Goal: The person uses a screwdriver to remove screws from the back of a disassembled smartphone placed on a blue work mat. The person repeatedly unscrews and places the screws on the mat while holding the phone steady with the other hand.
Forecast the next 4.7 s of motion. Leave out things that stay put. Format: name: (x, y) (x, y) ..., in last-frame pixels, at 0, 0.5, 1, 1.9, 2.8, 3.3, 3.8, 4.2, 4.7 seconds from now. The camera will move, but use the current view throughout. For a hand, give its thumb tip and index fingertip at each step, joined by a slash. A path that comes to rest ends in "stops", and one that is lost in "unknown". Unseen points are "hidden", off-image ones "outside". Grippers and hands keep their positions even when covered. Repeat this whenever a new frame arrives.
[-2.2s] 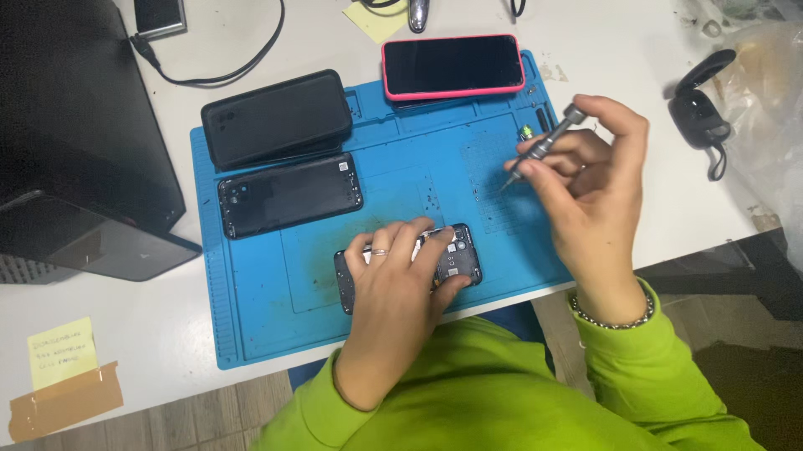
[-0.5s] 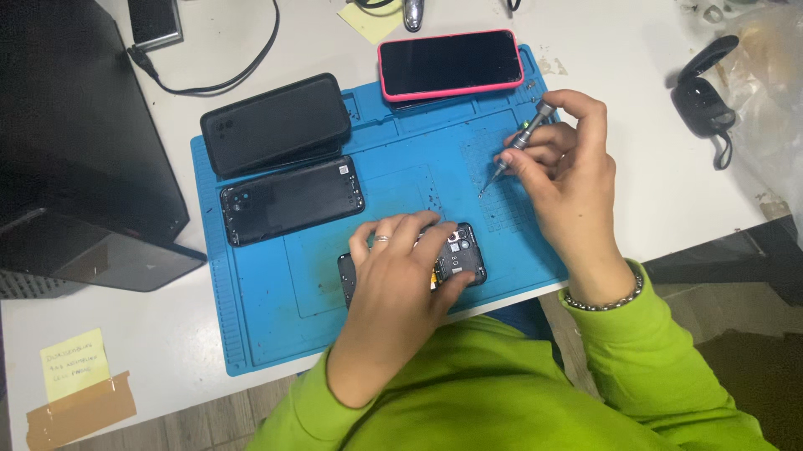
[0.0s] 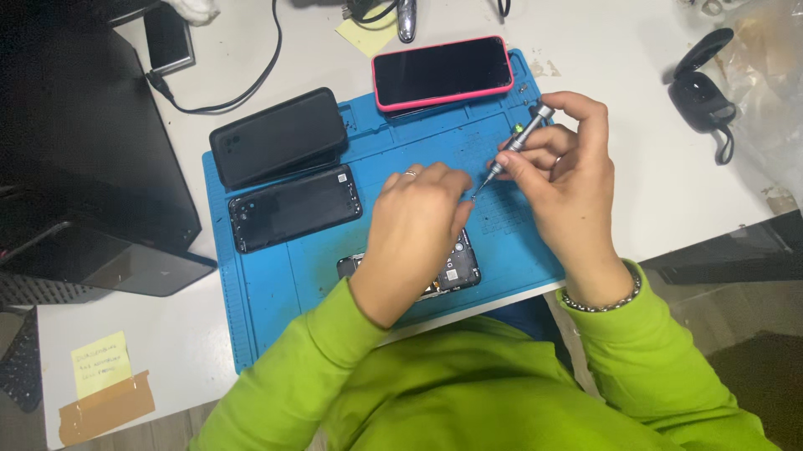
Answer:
silver precision screwdriver: (514, 145) (513, 146) (520, 147) (522, 155) (531, 145) (582, 284) (558, 283) (548, 302) (547, 249)
left hand: (466, 209)/(462, 192) (468, 181)/(472, 186) (494, 216)/(499, 228) (450, 276)/(455, 277) (471, 223)/(470, 225) (454, 255)/(467, 257) (452, 262)/(466, 267) (454, 263)/(465, 266) (427, 267)/(430, 239)
right hand: (501, 154)/(546, 106) (495, 158)/(539, 108) (505, 158)/(548, 118) (509, 163)/(539, 122) (520, 155)/(560, 105) (559, 292)/(681, 267) (542, 298)/(651, 285) (537, 304)/(651, 312) (529, 268)/(609, 226)

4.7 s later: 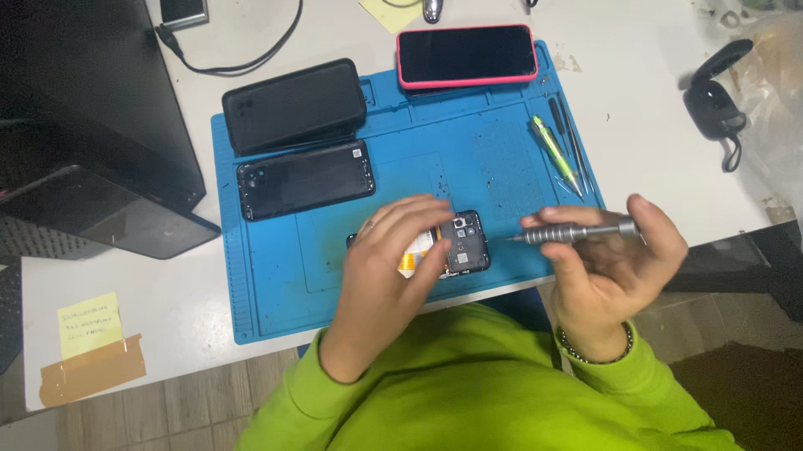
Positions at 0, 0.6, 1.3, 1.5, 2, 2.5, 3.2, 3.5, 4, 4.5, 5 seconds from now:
silver precision screwdriver: (571, 233) (535, 242) (532, 243) (530, 244) (529, 245) (529, 245) (528, 249) (529, 250) (527, 251) (521, 257) (512, 253)
left hand: (447, 244)/(452, 217) (463, 295)/(482, 266) stops
right hand: (550, 251)/(638, 212) (526, 252)/(574, 209) (520, 256)/(562, 212) (517, 257)/(561, 214) (517, 259)/(558, 216) (516, 260)/(560, 217) (510, 261)/(559, 221) (511, 262)/(561, 222) (510, 265)/(558, 225) (505, 274)/(546, 235) (508, 269)/(529, 227)

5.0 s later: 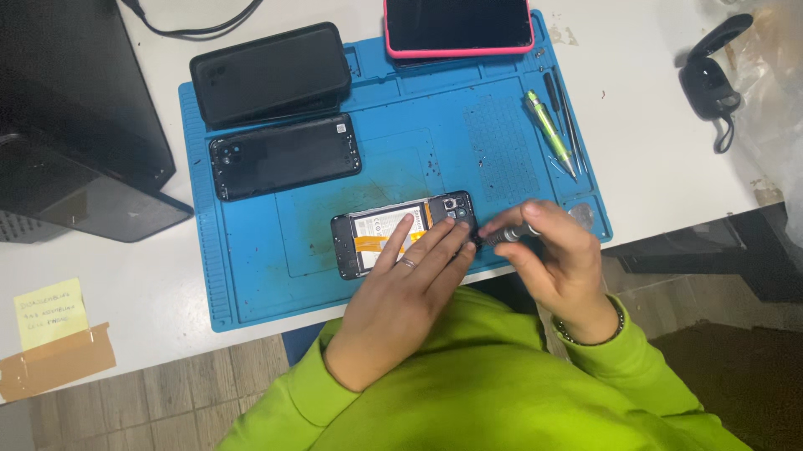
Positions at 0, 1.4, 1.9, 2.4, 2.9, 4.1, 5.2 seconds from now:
silver precision screwdriver: (508, 234) (509, 229) (508, 223) (584, 107) (532, 97) (518, 108) (536, 101)
left hand: (451, 279)/(472, 247) (452, 280)/(471, 250) (450, 281)/(469, 251) (447, 280)/(469, 252) (446, 281)/(469, 251) (467, 287)/(461, 241) (480, 169)/(480, 158)
right hand: (504, 251)/(528, 206) (507, 244)/(527, 202) (489, 244)/(521, 195) (562, 114)/(640, 41) (515, 109)/(558, 37) (500, 125)/(538, 53) (513, 118)/(565, 41)

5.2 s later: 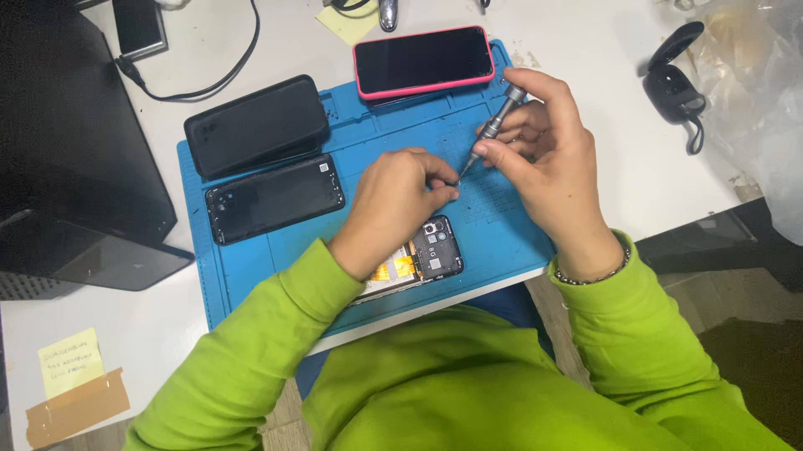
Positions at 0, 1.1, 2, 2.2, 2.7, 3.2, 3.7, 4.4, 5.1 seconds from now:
silver precision screwdriver: (491, 130) (498, 123) (503, 121) (504, 121) (505, 121) (508, 122) (501, 122) (502, 122) (483, 166)
left hand: (455, 193)/(455, 184) (459, 194)/(460, 185) (423, 196)/(419, 206) (435, 187)/(434, 200) (437, 187)/(441, 194) (420, 203)/(420, 211) (417, 275)/(423, 261) (417, 273)/(428, 259) (437, 277)/(445, 248)
right hand: (473, 147)/(508, 76) (480, 141)/(517, 71) (485, 136)/(525, 68) (488, 134)/(528, 66) (488, 134)/(529, 64) (490, 134)/(532, 67) (486, 132)/(527, 67) (485, 133)/(529, 68) (469, 175)/(503, 119)

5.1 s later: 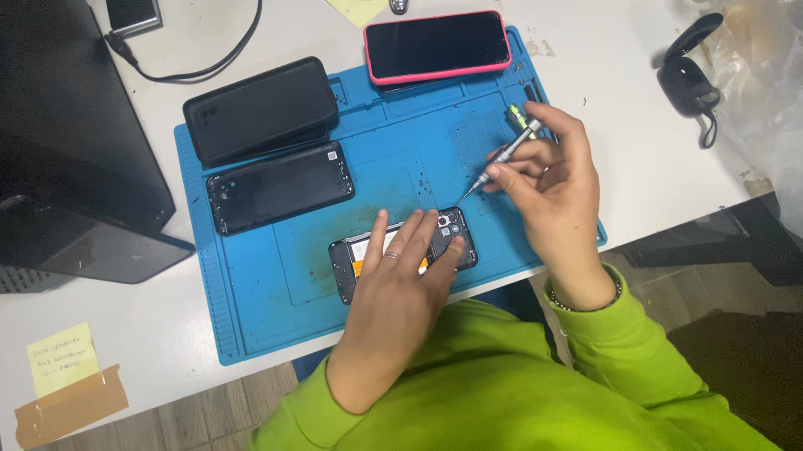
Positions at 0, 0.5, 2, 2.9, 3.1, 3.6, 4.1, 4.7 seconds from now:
silver precision screwdriver: (502, 158) (499, 162) (500, 163) (472, 183) (468, 173) (476, 175) (465, 182) (573, 131)
left hand: (450, 272)/(460, 242) (448, 270)/(461, 242) (447, 270)/(460, 241) (449, 268)/(459, 241) (447, 268)/(459, 241) (448, 267)/(457, 242) (449, 272)/(458, 243) (454, 272)/(444, 250)
right hand: (487, 167)/(524, 109) (488, 170)/(522, 113) (491, 171)/(522, 120) (472, 196)/(471, 148) (457, 194)/(466, 142) (454, 195)/(479, 135) (457, 196)/(461, 147) (562, 138)/(639, 81)

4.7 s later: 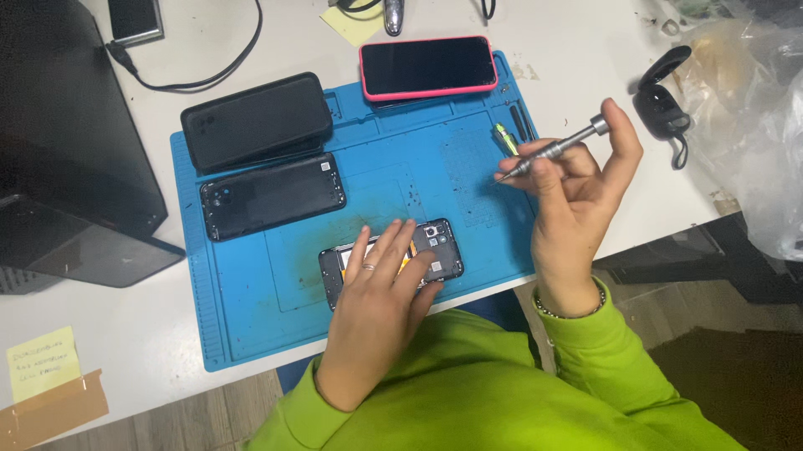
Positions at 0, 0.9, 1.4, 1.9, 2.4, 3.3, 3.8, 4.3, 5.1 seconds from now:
silver precision screwdriver: (552, 149) (491, 150) (494, 204) (490, 212) (497, 221) (490, 233) (489, 232) (482, 221) (482, 211)
right hand: (541, 156)/(611, 106) (471, 162)/(510, 112) (482, 219)/(518, 169) (484, 229)/(517, 186) (491, 233)/(531, 197) (483, 249)/(517, 218) (483, 250)/(519, 219) (482, 238)/(503, 195) (475, 228)/(499, 180)

